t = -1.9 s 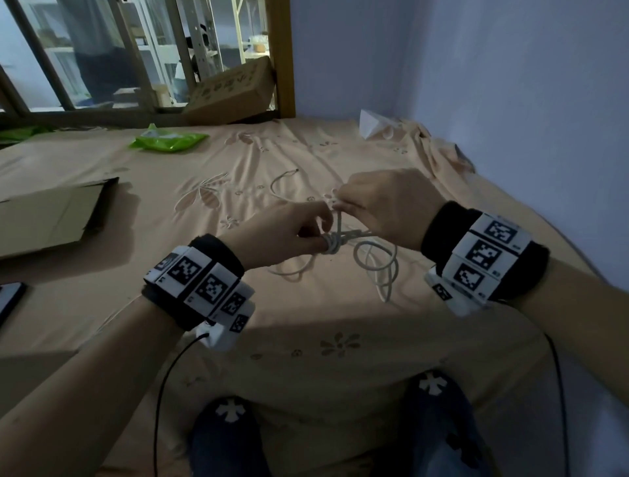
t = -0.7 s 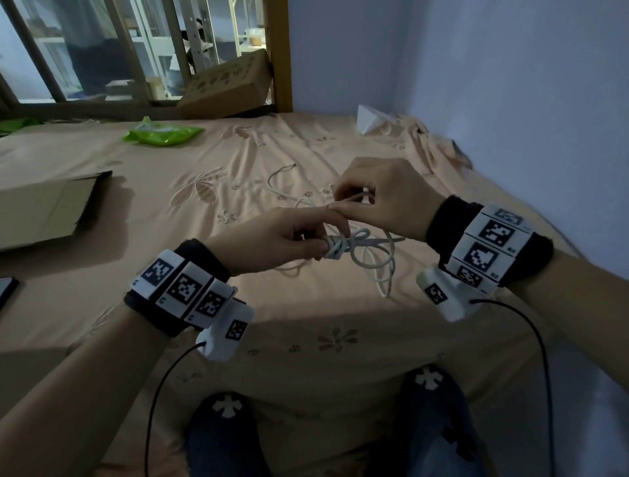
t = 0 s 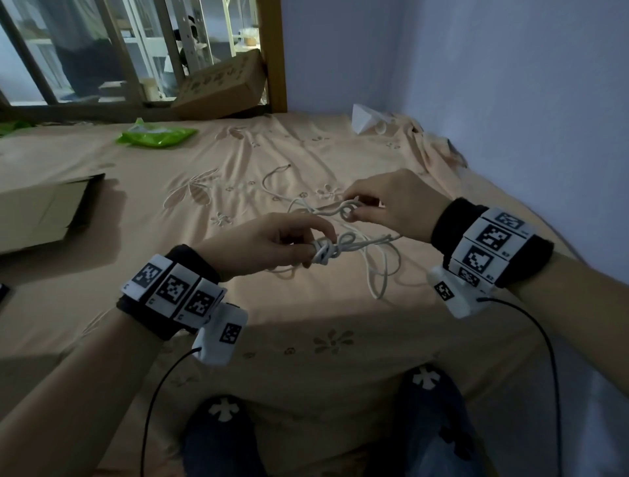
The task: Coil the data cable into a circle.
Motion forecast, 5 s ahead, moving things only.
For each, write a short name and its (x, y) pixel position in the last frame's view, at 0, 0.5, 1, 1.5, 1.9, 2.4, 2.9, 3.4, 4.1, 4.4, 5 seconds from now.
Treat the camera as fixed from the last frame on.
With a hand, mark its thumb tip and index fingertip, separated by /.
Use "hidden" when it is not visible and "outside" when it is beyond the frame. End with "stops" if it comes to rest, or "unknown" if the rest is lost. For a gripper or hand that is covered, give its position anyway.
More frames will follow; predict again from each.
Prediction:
white data cable: (326, 250) (317, 221) (303, 159) (298, 187) (308, 222) (330, 235) (331, 224) (340, 233) (341, 228) (333, 229) (328, 221)
left hand: (317, 248)/(337, 239) (315, 221)/(327, 205) (296, 163)/(305, 153) (287, 187)/(288, 184) (300, 219)/(303, 214) (341, 242)/(337, 233) (330, 228)/(322, 228) (325, 231)/(332, 224) (326, 230)/(331, 227) (321, 225)/(323, 224) (320, 213)/(320, 213)
right hand: (348, 210)/(340, 198) (365, 205)/(366, 218) (328, 235)/(337, 241) (316, 254)/(337, 267) (322, 244)/(339, 251) (337, 214)/(346, 231) (346, 210)/(345, 216) (349, 225)/(330, 216) (348, 210)/(344, 208) (345, 222)/(346, 225) (327, 246)/(324, 230)

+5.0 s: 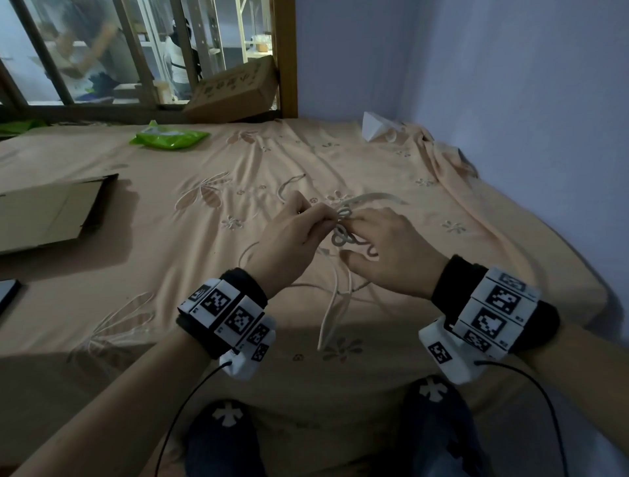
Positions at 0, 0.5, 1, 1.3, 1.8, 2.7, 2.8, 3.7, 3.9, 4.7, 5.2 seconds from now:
white data cable: (342, 228) (346, 231) (347, 221) (348, 224) (343, 211) (346, 214) (350, 214) (345, 209) (348, 207) (370, 162) (406, 151)
left hand: (335, 220)/(334, 220) (342, 222)/(345, 217) (332, 216)/(332, 214) (335, 221)/(336, 218) (328, 205)/(333, 203) (335, 212)/(339, 210) (338, 211)/(341, 208) (330, 211)/(334, 210) (333, 209)/(337, 206) (359, 158)/(367, 162) (393, 147)/(399, 154)
right hand: (340, 253)/(337, 237) (354, 214)/(346, 210) (343, 229)/(334, 209) (359, 217)/(341, 215) (359, 224)/(334, 207) (359, 219)/(343, 216) (363, 218)/(348, 221) (378, 206)/(356, 205) (350, 216)/(353, 219) (387, 180)/(389, 153) (433, 156)/(446, 145)

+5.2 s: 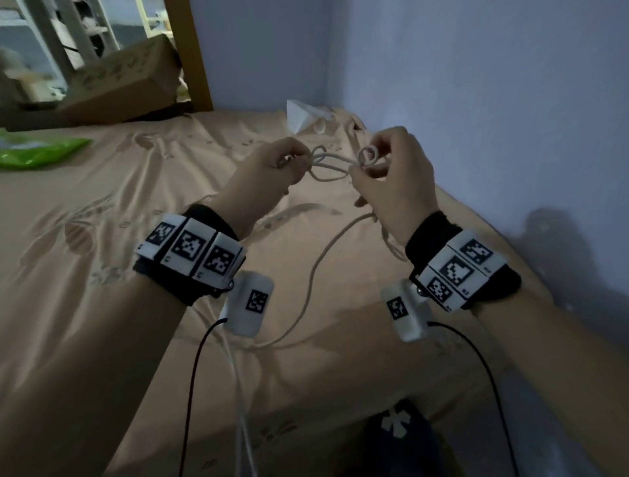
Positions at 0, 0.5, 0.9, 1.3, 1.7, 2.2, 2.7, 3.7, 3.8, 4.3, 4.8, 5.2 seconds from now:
white data cable: (320, 163) (304, 149) (297, 147) (301, 142) (289, 149) (280, 143) (313, 175) (304, 150) (307, 149) (306, 146) (296, 142) (287, 152)
left hand: (303, 159)/(312, 168) (289, 149)/(298, 155) (281, 143)/(290, 150) (286, 140)/(297, 145) (275, 148)/(285, 153) (265, 139)/(278, 145) (306, 175)/(311, 176) (289, 149)/(298, 144) (287, 146)/(298, 145) (290, 143)/(302, 144) (287, 145)/(291, 138) (282, 155)/(287, 149)
right hand: (354, 167)/(369, 152) (332, 133)/(328, 108) (320, 158)/(321, 130) (350, 152)/(333, 152) (323, 159)/(321, 175) (314, 173)/(299, 181) (320, 134)/(323, 137) (318, 168)/(322, 165) (313, 171)/(317, 164) (314, 189)/(318, 187) (316, 198)/(312, 193) (314, 180)/(328, 190)

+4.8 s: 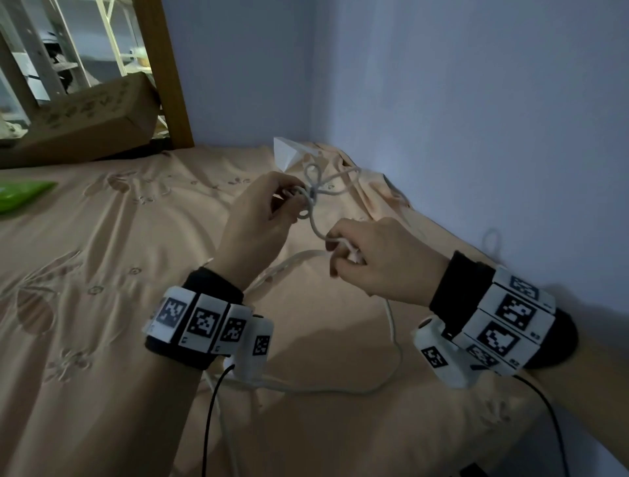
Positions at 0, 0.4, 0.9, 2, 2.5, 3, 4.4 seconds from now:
white data cable: (309, 195) (299, 206) (329, 239) (341, 211) (347, 228) (320, 201) (304, 174)
left hand: (296, 197)/(302, 190) (289, 206)/(294, 200) (313, 229)/(328, 226) (331, 226)/(354, 191) (335, 251)/(349, 222) (312, 213)/(317, 204) (295, 186)/(305, 174)
right hand: (334, 257)/(328, 250) (337, 240)/(353, 252) (345, 162)/(337, 165) (337, 206)/(339, 218) (341, 231)/(350, 244) (322, 242)/(326, 236) (338, 231)/(319, 231)

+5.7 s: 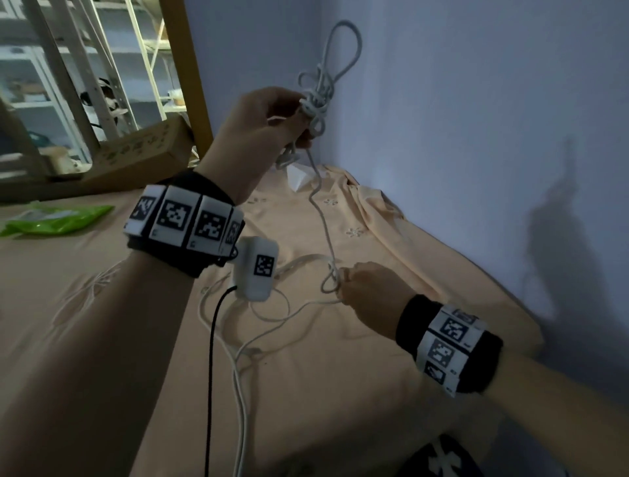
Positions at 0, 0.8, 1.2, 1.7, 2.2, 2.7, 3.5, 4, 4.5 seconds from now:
white data cable: (316, 103) outside (376, 50) (343, 81) (382, 114) (295, 186) (341, 287) (331, 263) (329, 230)
left hand: (310, 113)/(313, 109) outside (362, 64)/(371, 61) (335, 90)/(340, 86) (358, 135)/(371, 127) (284, 189)/(284, 183) (322, 285)/(328, 268) (315, 270)/(336, 247) (310, 208)/(338, 224)
right hand: (347, 284)/(340, 290) (358, 324)/(354, 328) (368, 304)/(343, 299) (377, 291)/(348, 249) (322, 210)/(330, 179) (315, 255)/(329, 272) (342, 219)/(361, 229) (334, 241)/(355, 255) (315, 273)/(329, 280)

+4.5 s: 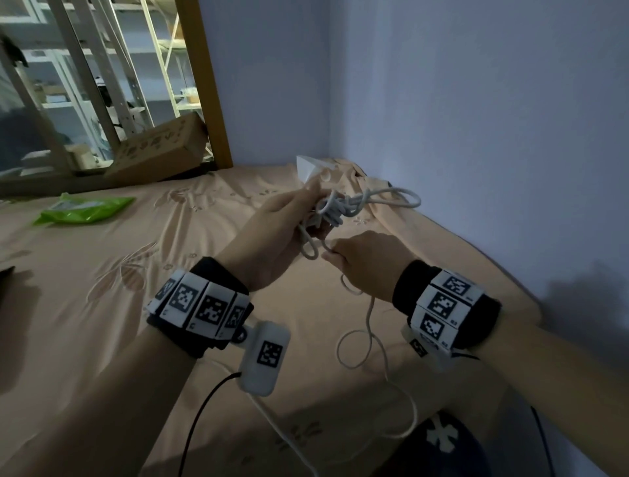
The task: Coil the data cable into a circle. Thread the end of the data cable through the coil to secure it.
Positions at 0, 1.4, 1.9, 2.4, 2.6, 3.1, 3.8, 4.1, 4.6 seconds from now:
white data cable: (334, 208) (338, 274) (356, 262) (331, 236) (324, 228) (313, 217) (317, 215) (319, 214) (322, 210)
left hand: (317, 186)/(342, 200) (326, 275)/(347, 261) (345, 266)/(372, 237) (324, 242)/(341, 230) (316, 235)/(328, 223) (309, 223)/(319, 213) (308, 225)/(321, 208) (310, 224)/(325, 206) (315, 221)/(330, 203)
right hand: (323, 249)/(335, 256) (343, 237)/(337, 237) (336, 245)/(324, 248) (336, 256)/(339, 265) (335, 271)/(339, 273) (331, 268)/(322, 255) (341, 246)/(324, 260) (340, 249)/(321, 253) (311, 264)/(317, 259)

